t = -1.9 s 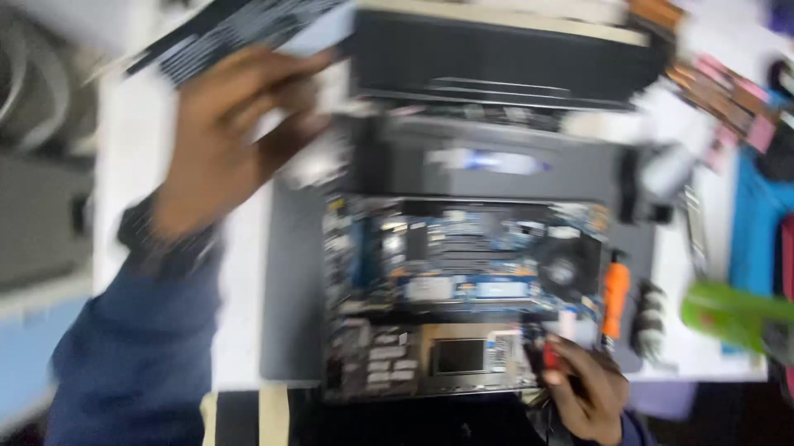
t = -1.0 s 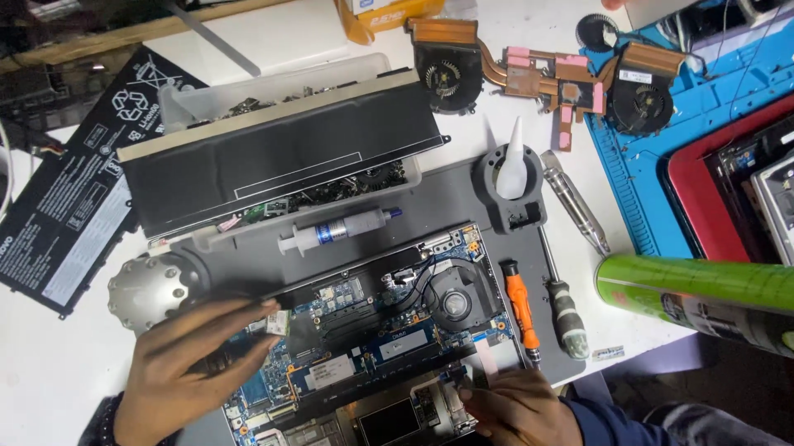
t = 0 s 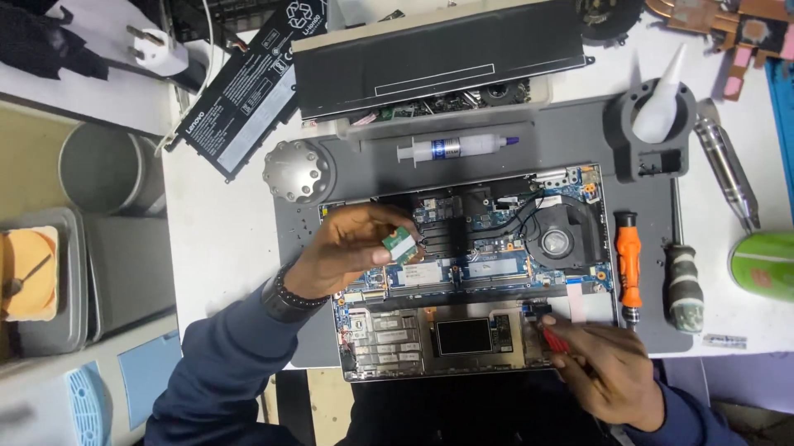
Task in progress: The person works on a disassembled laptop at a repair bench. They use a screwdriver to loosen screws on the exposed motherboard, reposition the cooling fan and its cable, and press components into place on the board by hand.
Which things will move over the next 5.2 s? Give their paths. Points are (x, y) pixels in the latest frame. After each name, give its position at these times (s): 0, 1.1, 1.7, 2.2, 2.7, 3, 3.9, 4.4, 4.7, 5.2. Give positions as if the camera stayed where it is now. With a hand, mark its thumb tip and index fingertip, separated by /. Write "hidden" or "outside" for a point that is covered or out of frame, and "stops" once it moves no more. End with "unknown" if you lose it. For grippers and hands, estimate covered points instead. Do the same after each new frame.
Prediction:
small green wireless card with white label: (399, 244) (484, 207) (482, 198) (471, 199) (460, 210) (460, 210) (466, 204) stops
long screwdriver with red handle: (557, 343) (560, 350) (565, 350) (562, 351) (534, 385) (488, 399) (428, 330) (427, 326) (431, 342) (427, 346)
left hand: (389, 258)/(410, 226) (477, 223)/(489, 196) (464, 211)/(478, 194) (433, 215)/(465, 185) (494, 351)/(495, 329) (459, 358)/(448, 341) (432, 315)/(414, 312) (429, 311)/(412, 310) (419, 315)/(412, 314) (412, 320)/(409, 318)
right hand: (558, 354)/(552, 322) (556, 359)/(552, 329) (565, 353)/(566, 341) (567, 348)/(559, 332) (517, 341)/(524, 281) (499, 354)/(476, 291) (471, 213)/(458, 192) (464, 205)/(467, 186) (515, 114)/(537, 54) outside

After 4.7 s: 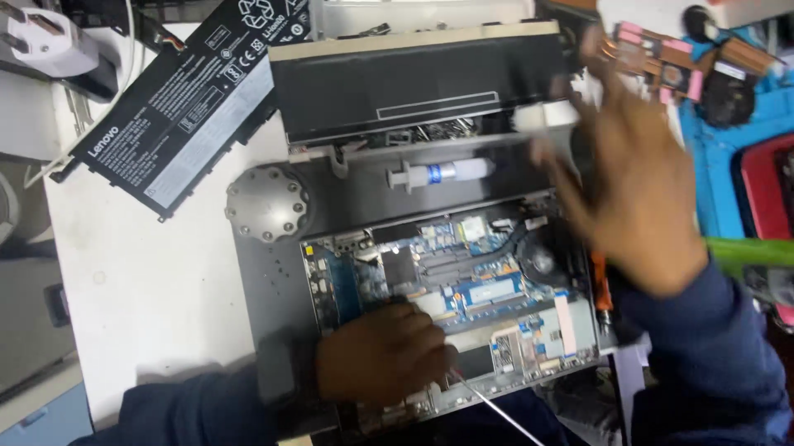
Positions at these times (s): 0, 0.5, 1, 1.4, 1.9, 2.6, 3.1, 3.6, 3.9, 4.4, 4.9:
small green wireless card with white label: (473, 228) (473, 228) (473, 228) (473, 228) (473, 228) (473, 232) (478, 232) (469, 231) (473, 238) (482, 252) (489, 247)
left hand: (453, 361)/(438, 359) (447, 367)/(436, 364) (444, 362)/(434, 361) (441, 359)/(432, 366) (441, 359)/(434, 362) (456, 372)/(462, 350) (453, 369)/(451, 355) (452, 374)/(439, 369) (450, 369)/(440, 367) (438, 360)/(441, 361) (449, 361)/(459, 347)
right hand: (542, 147)/(566, 90) outside outside outside (557, 213)/(555, 169) (517, 255)/(483, 240) (509, 244)/(481, 235) (493, 249)/(476, 231) (513, 261)/(495, 240) (492, 260)/(489, 242) (492, 262)/(491, 240)

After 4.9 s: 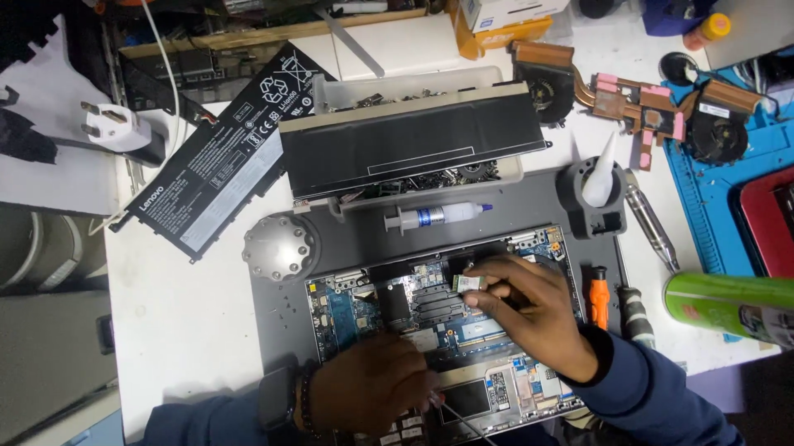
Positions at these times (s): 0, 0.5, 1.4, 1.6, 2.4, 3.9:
small green wireless card with white label: (468, 284) (472, 276) (465, 286) (466, 290) (454, 287) (478, 297)
left hand: (432, 393)/(441, 380) (434, 385)/(422, 381) (433, 393)/(426, 378) (435, 389)/(428, 379) (438, 397)/(433, 380) (437, 401)/(434, 382)
right hand: (467, 298)/(467, 278) (473, 290)/(470, 268) (472, 298)/(464, 276) (477, 295)/(464, 280) (460, 307)/(457, 285) (482, 314)/(472, 285)

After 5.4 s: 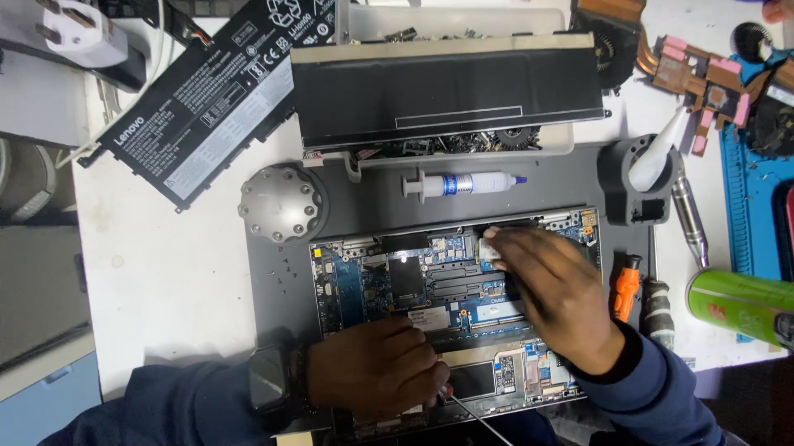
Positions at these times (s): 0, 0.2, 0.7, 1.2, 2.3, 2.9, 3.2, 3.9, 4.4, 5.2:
right hand: (510, 264)/(491, 239) (512, 260)/(494, 236) (518, 260)/(495, 237) (504, 258)/(495, 246) (499, 253)/(489, 246) (496, 254)/(486, 246) (496, 255)/(483, 247) (499, 251)/(483, 247) (498, 246)/(484, 251) (510, 245)/(492, 242)

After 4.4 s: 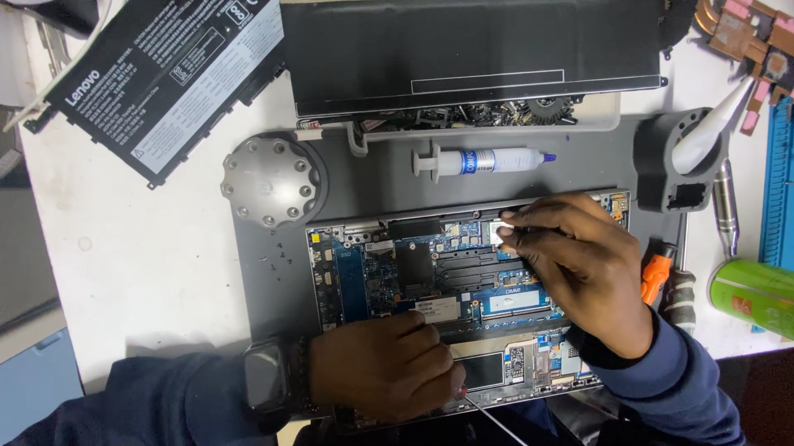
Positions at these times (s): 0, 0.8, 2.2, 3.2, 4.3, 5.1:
small green wireless card with white label: (500, 233) (500, 232) (500, 233) (533, 259) (507, 243) (496, 233)
long screwdriver with red handle: (471, 403) (470, 401) (469, 394) (580, 335) outside outside
left hand: (467, 390)/(453, 371) (462, 387)/(451, 369) (462, 386)/(453, 364) (541, 322)/(521, 298) (485, 273)/(511, 265) (495, 300)/(503, 254)
right hand: (522, 238)/(505, 242) (537, 238)/(515, 233) (535, 253)/(509, 234) (546, 251)/(524, 250) outside outside

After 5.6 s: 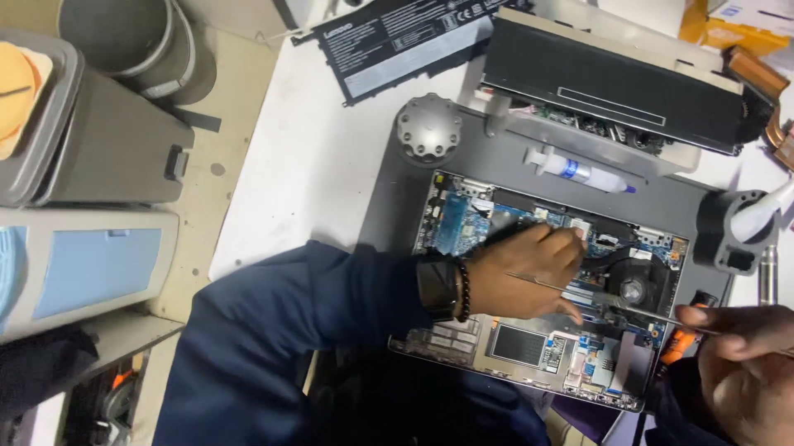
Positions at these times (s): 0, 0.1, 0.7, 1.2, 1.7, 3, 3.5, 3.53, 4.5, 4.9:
small green wireless card with white label: (578, 229) (578, 228) (585, 229) (585, 229) (585, 229) (594, 228) stops
long screwdriver with red handle: (670, 321) (661, 310) (602, 222) (533, 190) (641, 233) (738, 303) (736, 291) (737, 291) (752, 291) (756, 288)
left hand: (580, 326)/(558, 262) (579, 321)/(553, 269) (572, 291)/(562, 286) (572, 289)/(565, 288) (568, 285)/(565, 276) (577, 249)/(588, 241) (581, 258)/(588, 242) (580, 258)/(587, 243) (586, 251)/(589, 243) (579, 253)/(588, 246)
right hand: (748, 331)/(737, 350) (720, 323)/(710, 340) (562, 222)/(590, 222) (501, 182)/(533, 186) (588, 223)/(623, 234) outside outside outside outside outside

